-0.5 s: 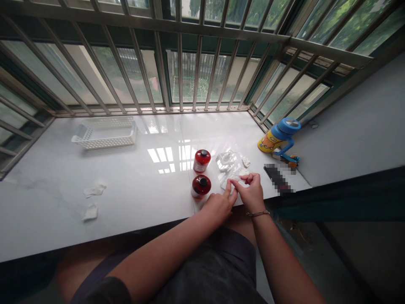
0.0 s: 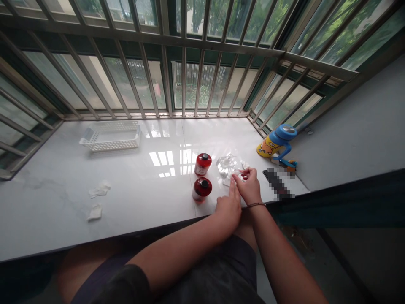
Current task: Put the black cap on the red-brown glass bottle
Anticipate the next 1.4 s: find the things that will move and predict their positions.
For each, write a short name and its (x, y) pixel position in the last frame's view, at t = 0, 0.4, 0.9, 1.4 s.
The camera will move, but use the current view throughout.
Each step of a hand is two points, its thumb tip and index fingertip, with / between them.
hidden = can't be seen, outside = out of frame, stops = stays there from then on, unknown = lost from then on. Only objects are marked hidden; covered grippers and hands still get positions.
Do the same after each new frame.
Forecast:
red-brown glass bottle with black cap: (202, 165) (198, 162) (191, 158) (139, 173)
clear plastic bag with white packets: (230, 168) (230, 169) (226, 171) (189, 166)
left hand: (240, 209)/(238, 190) (219, 164)/(215, 162) (191, 147)/(187, 149) (136, 166)/(133, 167)
right hand: (233, 174)/(244, 172) (234, 166)/(241, 158) (222, 159)/(220, 156) (184, 160)/(183, 156)

